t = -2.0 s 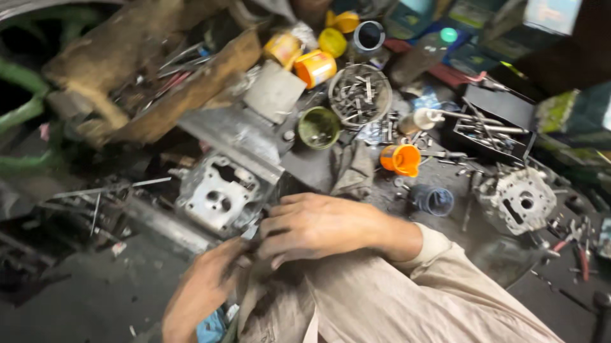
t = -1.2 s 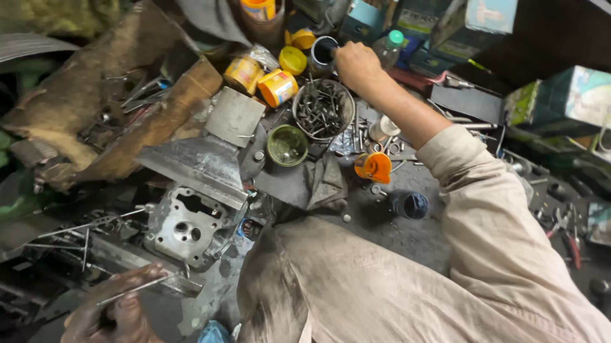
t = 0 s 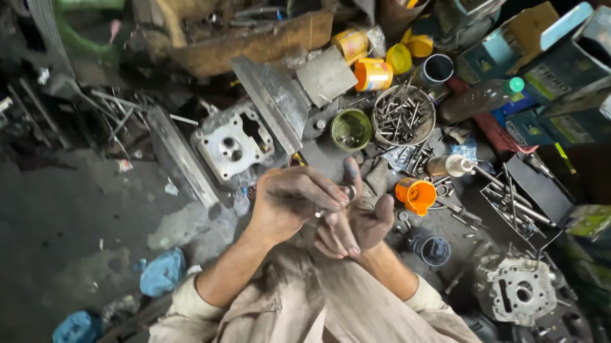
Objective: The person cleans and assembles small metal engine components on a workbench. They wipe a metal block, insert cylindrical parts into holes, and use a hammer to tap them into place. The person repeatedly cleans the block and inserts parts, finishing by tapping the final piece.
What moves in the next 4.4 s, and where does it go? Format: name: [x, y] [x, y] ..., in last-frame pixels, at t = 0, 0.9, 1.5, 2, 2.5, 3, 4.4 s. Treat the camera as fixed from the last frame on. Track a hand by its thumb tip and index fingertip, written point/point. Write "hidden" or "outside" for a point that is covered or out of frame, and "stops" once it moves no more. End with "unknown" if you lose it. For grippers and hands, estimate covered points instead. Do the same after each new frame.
steel engine valve: [336, 200] [253, 229] [195, 254] [183, 263] [226, 196] [219, 165] [200, 152]
left hand: [329, 208]/[326, 205] [241, 236]/[229, 238] [156, 287]/[142, 265] [144, 290]/[133, 267] [202, 205]/[185, 186] [183, 185]/[185, 178] [104, 203]/[82, 194]
right hand: [397, 194]/[353, 160] [264, 282]/[278, 211] [175, 308]/[193, 268] [154, 333]/[197, 260] [206, 230]/[250, 187] [218, 180]/[231, 171] [190, 172]/[165, 151]

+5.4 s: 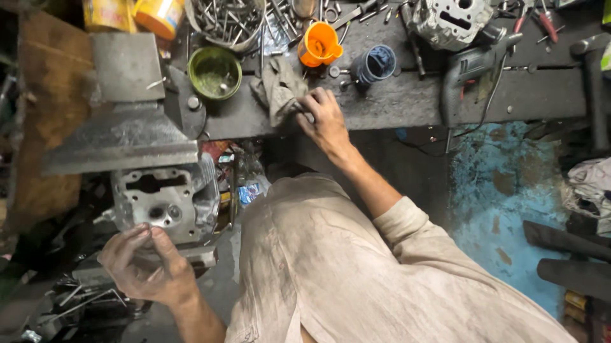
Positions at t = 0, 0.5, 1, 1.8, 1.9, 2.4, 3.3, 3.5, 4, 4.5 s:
grey cloth rag: [281, 89] [258, 93] [252, 91] [260, 92] [260, 92] [260, 92] [260, 92] [260, 92] [260, 92] [274, 67]
orange plastic cup with spout: [319, 45] [319, 45] [319, 45] [382, 14] [375, 22] [389, 16] stops
left hand: [154, 228]/[145, 236] [161, 208]/[152, 213] [155, 198]/[144, 204] [155, 209]/[138, 211] [156, 208]/[142, 211] [155, 211]/[142, 213] [155, 203]/[142, 205] [153, 203]/[141, 204] [145, 195]/[132, 197] [151, 198]/[138, 201]
right hand: [300, 117]/[299, 97] [273, 90]/[278, 57] [261, 69]/[263, 50] [377, 11]/outside [373, 12]/outside [346, 14]/[339, 9] outside outside [264, 53]/[262, 18] [297, 45]/[296, 36]

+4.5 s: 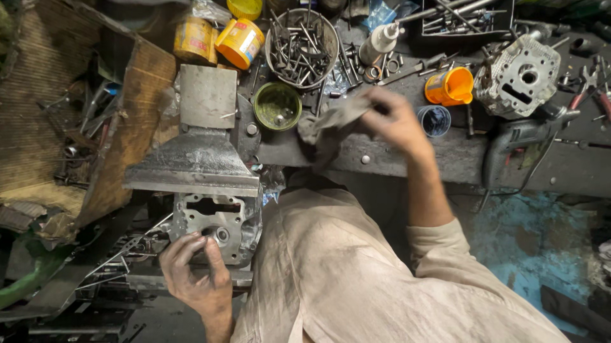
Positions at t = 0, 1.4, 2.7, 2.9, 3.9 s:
steel engine valve: [221, 234] [221, 234] [234, 230] stops
grey cloth rag: [334, 124] [365, 115] stops
left hand: [212, 239]/[202, 241] [338, 279]/[332, 265] [263, 264]/[241, 244] [262, 262]/[242, 251] [265, 262]/[236, 243]
right hand: [362, 112]/[362, 103] [336, 252]/[333, 233] [269, 207]/[262, 209] [271, 206]/[259, 207] [258, 217]/[245, 207]

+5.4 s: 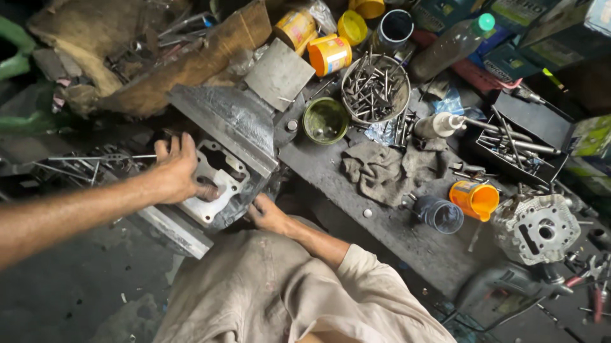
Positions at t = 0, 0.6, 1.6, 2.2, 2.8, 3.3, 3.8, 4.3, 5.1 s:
steel engine valve: hidden hidden [200, 192] [194, 192] [207, 195] [212, 193] [212, 192] [219, 190] [195, 198]
left hand: [216, 201]/[182, 135] [213, 195]/[183, 139] [236, 207]/[240, 193] [224, 202]/[237, 194] [217, 203]/[230, 191] [217, 200]/[230, 189] [218, 197]/[231, 187] [222, 198]/[235, 188] [216, 193]/[230, 182]
right hand: [243, 202]/[237, 201] [247, 205]/[243, 191] [407, 133]/[469, 141] [252, 198]/[254, 189] [231, 178]/[216, 178] [232, 183]/[219, 185] [230, 183]/[226, 177] [237, 179]/[230, 174] [220, 187]/[216, 179]

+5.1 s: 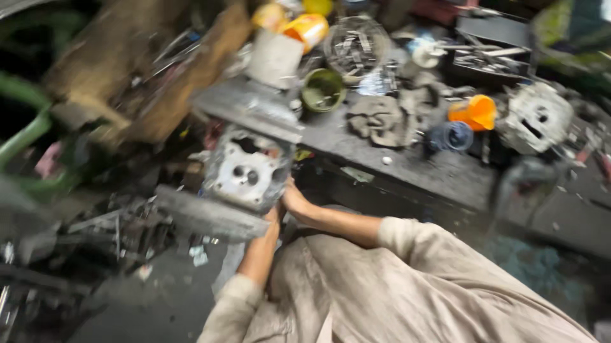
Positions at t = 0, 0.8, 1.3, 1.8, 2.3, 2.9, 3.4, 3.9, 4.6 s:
plastic bottle with green cap: outside outside outside outside outside outside outside outside [322, 140]
right hand: [268, 163]/[259, 161] [331, 108]/[329, 96] outside [383, 77]/[364, 13] [273, 195]/[250, 183] [275, 189]/[255, 167] [400, 21]/outside outside [289, 156]/[276, 167]

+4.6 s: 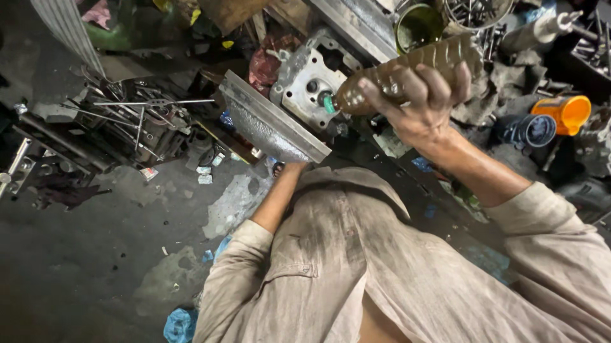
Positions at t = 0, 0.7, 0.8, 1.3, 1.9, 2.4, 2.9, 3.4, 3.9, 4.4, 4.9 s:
plastic bottle with green cap: [406, 81] [546, 20] [548, 18] hidden hidden outside stops
right hand: [376, 81]/[369, 84] [499, 37]/outside [543, 14]/outside unknown

